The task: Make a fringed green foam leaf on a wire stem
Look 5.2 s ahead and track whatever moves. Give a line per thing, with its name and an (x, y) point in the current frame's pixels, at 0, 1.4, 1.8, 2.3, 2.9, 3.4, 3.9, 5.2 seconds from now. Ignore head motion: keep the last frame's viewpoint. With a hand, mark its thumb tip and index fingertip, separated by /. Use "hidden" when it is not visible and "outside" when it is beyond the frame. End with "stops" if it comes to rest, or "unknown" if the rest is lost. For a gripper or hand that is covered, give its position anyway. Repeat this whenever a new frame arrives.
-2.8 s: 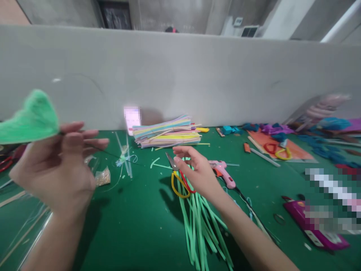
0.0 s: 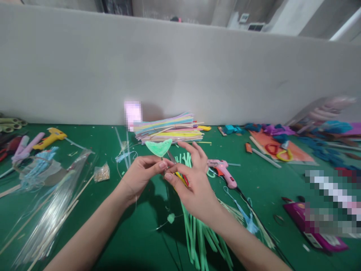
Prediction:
green leaf on wire stem: (159, 148) (152, 164) (155, 179) stops
large red and yellow scissors: (180, 175) (177, 170) (208, 176) (228, 213) stops
pink glue gun: (223, 169) (223, 169) (223, 169) (223, 169) (231, 159) (227, 159) (235, 155) (224, 154)
bunch of green strips: (200, 220) (200, 220) (200, 220) (200, 220) (200, 220) (204, 209) (201, 212) (193, 219)
left hand: (170, 163)/(171, 165) (145, 165)/(152, 175) (128, 165)/(149, 179) (135, 180)/(150, 182) (141, 183)/(144, 181) (216, 189)/(210, 173) (218, 213)/(203, 186) (144, 189)/(147, 186)
right hand: (168, 173)/(165, 175) (178, 182)/(179, 164) (203, 181)/(208, 163) (227, 187)/(233, 180) (235, 170)/(237, 176) (231, 168)/(233, 174) (235, 162)/(239, 165) (171, 164)/(169, 168)

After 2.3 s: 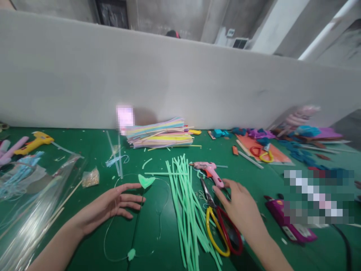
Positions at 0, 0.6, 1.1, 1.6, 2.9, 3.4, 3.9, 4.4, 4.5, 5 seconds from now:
pink glue gun: (210, 170) (217, 162) (213, 161) (221, 157) (215, 156) stops
bunch of green strips: (188, 211) (188, 211) (191, 210) (188, 213) (183, 220) stops
single short green strip: (166, 174) (166, 174) (166, 174) (166, 174) (161, 168) (154, 181) (164, 180) (160, 182) (159, 181) (171, 183)
left hand: (125, 184)/(140, 186) (131, 187)/(134, 185) (204, 190)/(198, 175) (206, 213)/(192, 188) (134, 192)/(137, 190) (150, 209)/(151, 212) (150, 206)/(150, 212) (135, 194)/(136, 199) (133, 190)/(134, 195) (141, 206)/(140, 207)
right hand: (214, 188)/(220, 181) (221, 172)/(223, 177) (217, 170)/(219, 175) (222, 164)/(225, 167) (161, 168)/(160, 171) (151, 176)/(155, 180) (165, 177)/(165, 179) (165, 179)/(164, 179) (164, 179)/(163, 179) (169, 184)/(172, 183)

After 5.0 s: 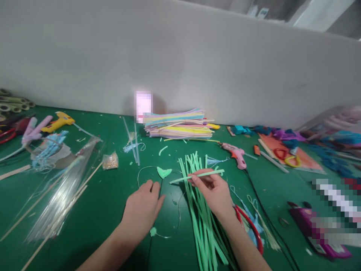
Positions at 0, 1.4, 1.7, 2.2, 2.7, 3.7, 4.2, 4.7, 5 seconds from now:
single short green strip: (196, 176) (179, 186) (178, 186) (172, 190) (175, 193) (176, 191) (171, 186) (166, 177) (162, 175)
left hand: (160, 194)/(158, 195) (157, 177)/(158, 175) (157, 178)/(154, 183) (159, 182)/(156, 184) (158, 185)/(161, 178) (158, 183)/(162, 176) (158, 181)/(160, 179) (159, 186)/(161, 185) (158, 186)/(160, 189)
right hand: (192, 176)/(194, 175) (179, 187)/(179, 187) (179, 187)/(178, 186) (177, 191)/(172, 191) (182, 197)/(168, 194) (179, 191)/(168, 189) (171, 183)/(167, 188) (166, 181)/(162, 184) (168, 183)/(162, 184)

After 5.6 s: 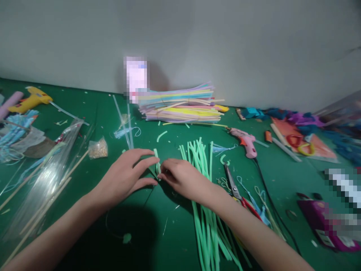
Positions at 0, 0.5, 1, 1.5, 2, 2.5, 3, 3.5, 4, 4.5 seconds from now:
green leaf on wire stem: (157, 168) (154, 167) (156, 168) (159, 169) (161, 171) (162, 171) (168, 171) (162, 171) (163, 170) (160, 168)
single short green strip: (157, 163) (159, 167) (159, 165) (170, 181) (173, 185) (176, 193) (181, 203) (170, 182) (169, 184) (169, 170)
left hand: (156, 179)/(156, 162) (150, 172)/(151, 168) (153, 170)/(155, 173) (154, 175)/(155, 177) (154, 181)/(157, 181) (156, 182)/(161, 182) (157, 192)/(166, 190) (159, 180)/(162, 171) (159, 175)/(160, 177) (158, 174)/(160, 174)
right hand: (160, 175)/(162, 177) (159, 177)/(162, 180) (158, 179)/(160, 178) (165, 184)/(162, 183) (172, 182)/(167, 182) (168, 170)/(167, 171) (170, 174)/(168, 170) (179, 178)/(168, 175) (178, 177)/(171, 175) (164, 176)/(162, 174)

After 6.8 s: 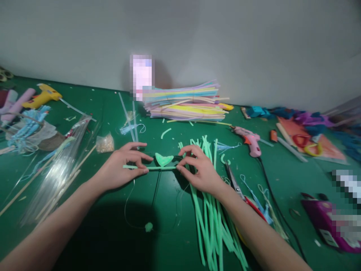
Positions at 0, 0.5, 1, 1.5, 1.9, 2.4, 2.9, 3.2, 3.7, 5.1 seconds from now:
green leaf on wire stem: (164, 160) (164, 160) (164, 162) (165, 159) (168, 161) (171, 164) (174, 164) (173, 164) (169, 163) (171, 166)
single short green strip: (150, 168) (149, 171) (145, 171) (146, 172) (148, 173) (146, 178) stops
left hand: (149, 168)/(140, 173) (151, 149)/(149, 138) (167, 170)/(166, 161) (174, 169)/(170, 163) (176, 172)/(172, 164) (178, 174)/(172, 169) (184, 168)/(175, 172) (182, 169)/(174, 174) (179, 169)/(174, 174) (168, 176)/(174, 166)
right hand: (180, 166)/(180, 170) (177, 163)/(177, 165) (177, 163)/(175, 164) (184, 159)/(177, 156) (182, 159)/(181, 169) (183, 157)/(179, 166) (181, 157)/(179, 164) (181, 160)/(178, 171) (179, 164)/(177, 169) (178, 167)/(176, 164)

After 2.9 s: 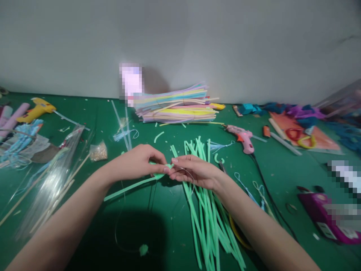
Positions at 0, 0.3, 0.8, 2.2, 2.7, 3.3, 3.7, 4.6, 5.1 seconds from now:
green leaf on wire stem: (164, 168) (163, 168) (159, 167) (162, 169) (169, 165) (169, 166) (170, 166) stops
single short green strip: (136, 185) (136, 186) (137, 185) (138, 184) (149, 177) (155, 179) (153, 178) stops
left hand: (173, 171)/(166, 175) (172, 172)/(165, 177) (169, 172)/(165, 177) (158, 180)/(164, 169) (148, 172)/(144, 168) (168, 171)/(160, 179) (157, 153)/(148, 156) (159, 168)/(164, 168) (162, 158)/(165, 156)
right hand: (170, 160)/(169, 167) (170, 163)/(169, 174) (167, 168)/(167, 172) (168, 170)/(167, 167) (171, 166)/(171, 163) (171, 166)/(171, 164) (174, 166)/(172, 164) (175, 165)/(172, 161) (175, 168)/(173, 165)

